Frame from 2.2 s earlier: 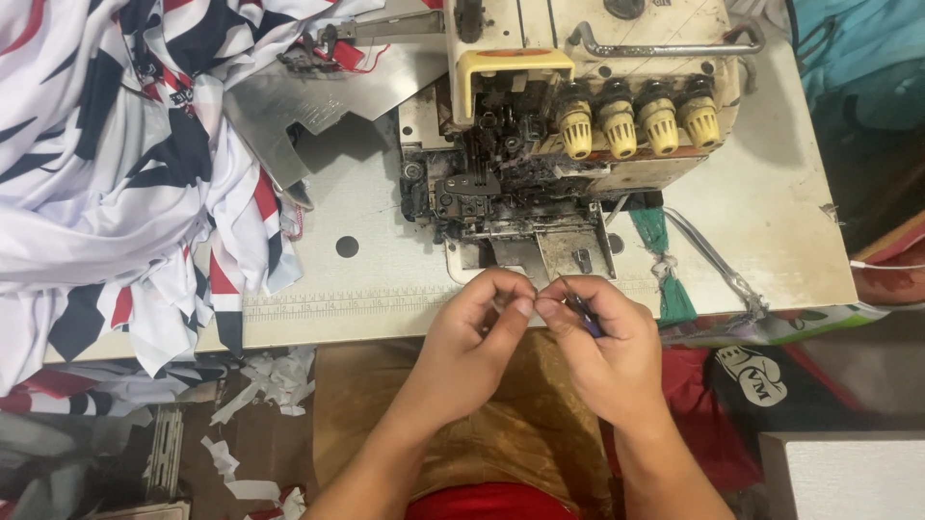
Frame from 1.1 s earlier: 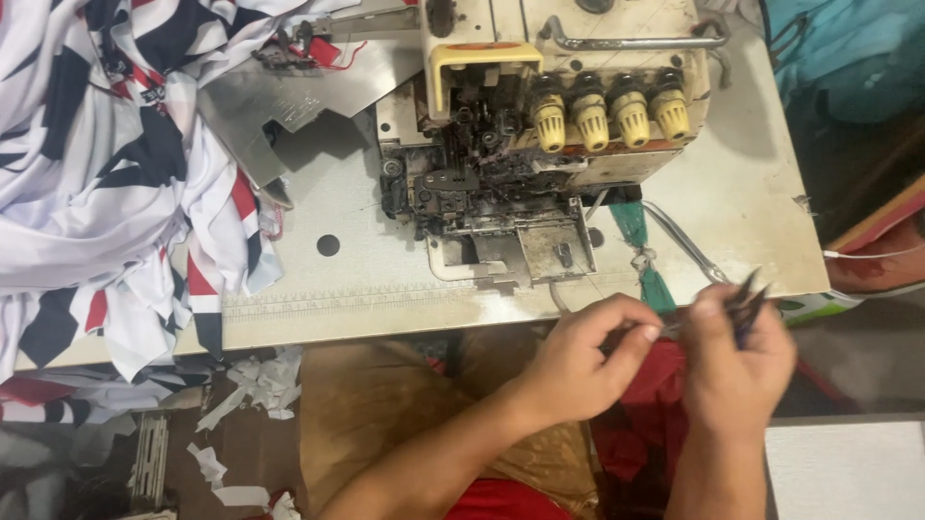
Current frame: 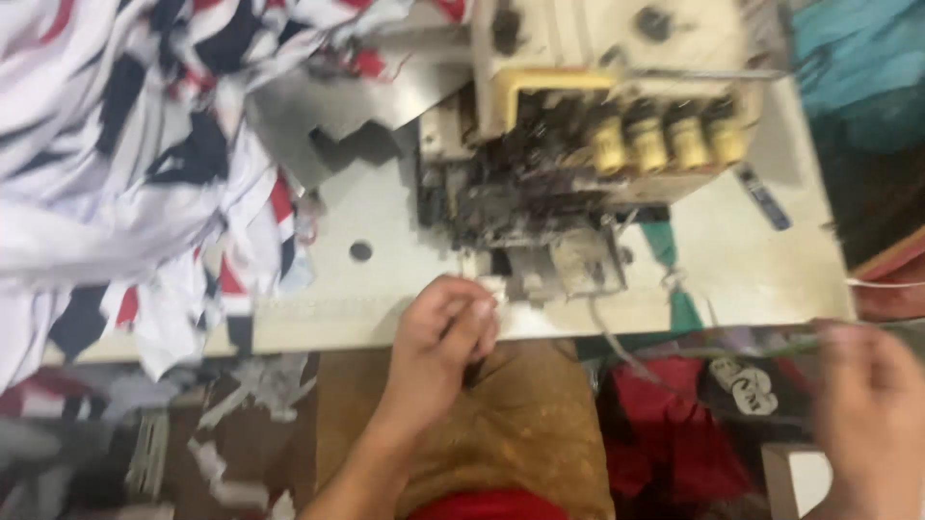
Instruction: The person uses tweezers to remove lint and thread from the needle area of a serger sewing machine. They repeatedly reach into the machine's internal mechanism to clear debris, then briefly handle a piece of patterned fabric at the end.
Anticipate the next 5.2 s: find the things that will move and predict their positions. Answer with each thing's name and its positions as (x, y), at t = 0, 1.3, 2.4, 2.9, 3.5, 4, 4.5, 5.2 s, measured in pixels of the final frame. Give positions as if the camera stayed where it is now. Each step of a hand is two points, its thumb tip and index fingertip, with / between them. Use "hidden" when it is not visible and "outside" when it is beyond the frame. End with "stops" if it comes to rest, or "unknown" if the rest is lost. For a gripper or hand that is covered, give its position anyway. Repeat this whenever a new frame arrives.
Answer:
curved metal tweezers on a cord: (824, 341) (576, 368) (535, 358) (567, 209) (560, 208) (563, 213) (576, 220) (574, 225)
left hand: (484, 300)/(493, 303) (496, 312)/(509, 310) (503, 317)/(512, 297) (375, 271)/(387, 255) (399, 270)/(416, 260) stops
right hand: (817, 328)/(807, 319) (620, 336)/(555, 294) (535, 356)/(519, 315) (564, 217)/(540, 209) (548, 208)/(529, 202) (549, 203)/(530, 201) (554, 203)/(533, 205) (551, 204)/(525, 210)

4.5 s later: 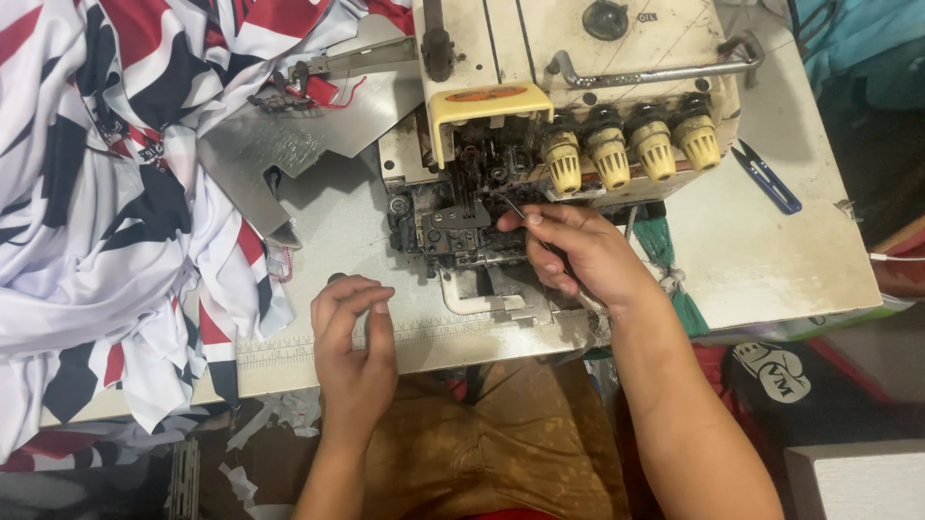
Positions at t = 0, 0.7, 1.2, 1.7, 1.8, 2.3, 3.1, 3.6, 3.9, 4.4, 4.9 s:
curved metal tweezers on a cord: (546, 243) (547, 248) (549, 247) (547, 247) (548, 247) (549, 247) (539, 267) stops
right hand: (530, 219)/(509, 222) (527, 220)/(502, 227) (528, 221)/(503, 228) (527, 218)/(502, 226) (528, 218)/(501, 225) (529, 216)/(502, 222) (520, 230)/(500, 238) stops

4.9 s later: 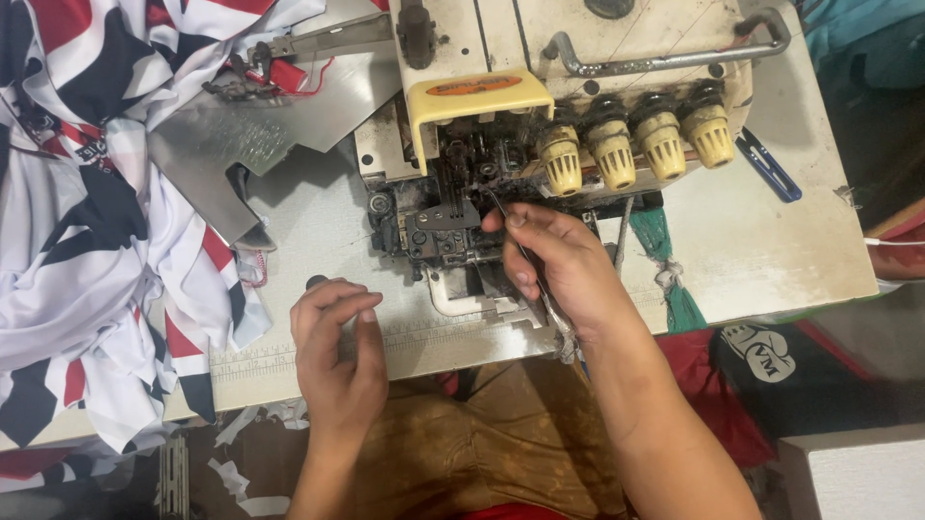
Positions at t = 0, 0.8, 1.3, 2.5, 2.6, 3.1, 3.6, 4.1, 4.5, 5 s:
curved metal tweezers on a cord: (530, 264) (532, 264) (532, 262) (514, 224) (516, 223) (622, 272) (544, 263) (514, 241) (678, 330) (821, 383)
left hand: (365, 312)/(378, 302) (365, 313)/(377, 300) (364, 312)/(379, 300) (364, 317)/(382, 305) (363, 317)/(382, 307) (358, 321)/(375, 311) (386, 310)/(405, 296) (386, 316)/(405, 305) (457, 353)/(472, 332) (589, 374)/(596, 359)
right hand: (508, 221)/(484, 232) (508, 220)/(488, 231) (511, 220)/(487, 231) (514, 218)/(514, 204) (511, 216)/(513, 203) (588, 268)/(589, 253) (541, 252)/(535, 239) (522, 231)/(522, 217) (638, 333)/(640, 340) (767, 358)/(767, 372)

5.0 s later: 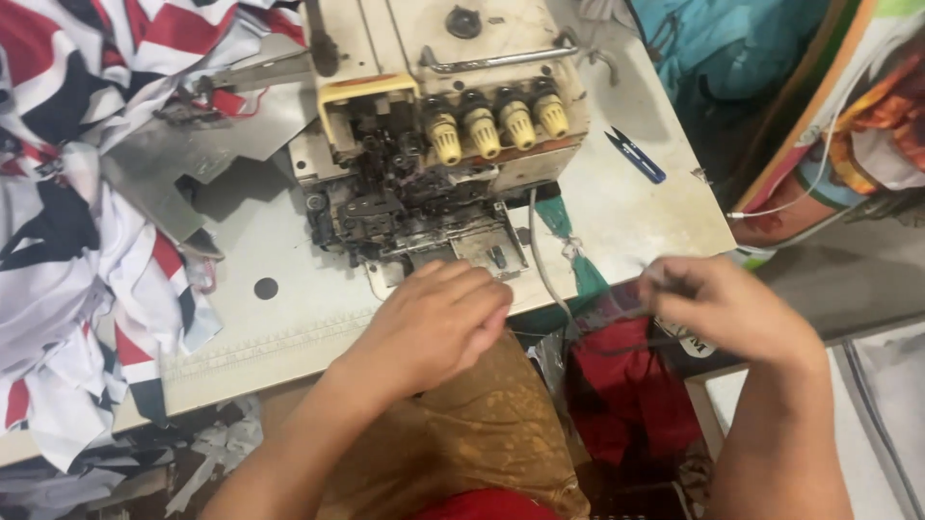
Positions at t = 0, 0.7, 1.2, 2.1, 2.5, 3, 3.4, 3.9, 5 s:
blue thread snips: (636, 156) (631, 141) (619, 277) (638, 147) (651, 142) stops
curved metal tweezers on a cord: (665, 286) (631, 189) (631, 189) (631, 189) (695, 182) (505, 317) (451, 311) (444, 313) (446, 226)
left hand: (504, 315)/(511, 306) (507, 284)/(493, 291) (503, 291)/(504, 288) (501, 335)/(490, 350) (458, 321)/(465, 313) (432, 285)/(436, 277) (433, 294)/(437, 286) (431, 292)/(433, 287) (295, 295)/(302, 279)
right hand: (649, 294)/(652, 307) (643, 157)/(641, 145) (610, 295)/(619, 257) (627, 174)/(637, 137) (675, 221)/(682, 215) (524, 346)/(520, 295) (477, 335)/(472, 299) (471, 335)/(465, 300) (452, 230)/(433, 219)

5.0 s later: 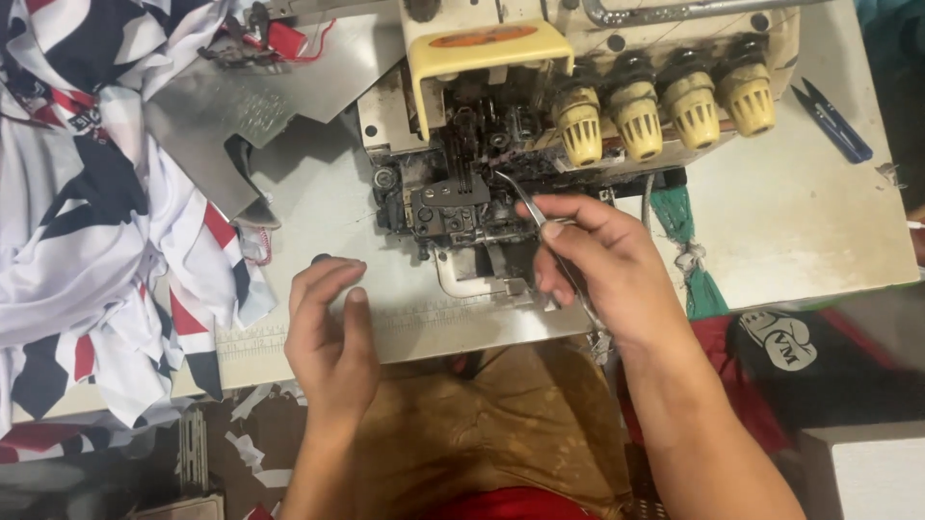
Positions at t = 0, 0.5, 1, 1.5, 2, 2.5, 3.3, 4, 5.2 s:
left hand: (353, 290)/(361, 271) (361, 289)/(378, 276) stops

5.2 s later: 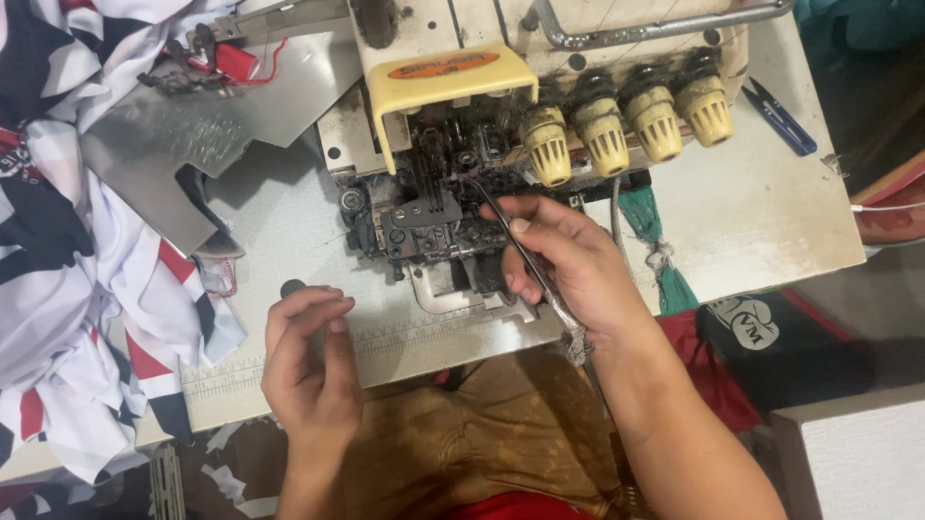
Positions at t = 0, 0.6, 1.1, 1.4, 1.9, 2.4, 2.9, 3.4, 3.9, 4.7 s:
curved metal tweezers on a cord: (525, 253) (517, 255) (744, 226) (728, 180) (709, 168) (724, 164) (813, 161) (699, 242) (696, 227) (674, 206)
left hand: (332, 318)/(350, 307) (332, 318)/(350, 307) (339, 321)/(354, 308) (350, 319)/(364, 303) (353, 312)/(373, 296) (363, 311)/(375, 293) (366, 316)/(381, 301) (435, 355)/(449, 332) (565, 376)/(592, 352) (510, 390)/(538, 374)
right hand: (515, 229)/(496, 215) (511, 229)/(493, 212) (731, 221)/(716, 202) (711, 71)/(688, 71) (683, 47)/(664, 36) outside (756, 145)/(748, 146) (649, 245)/(644, 237) (656, 228)/(651, 212) (645, 202)/(637, 202)

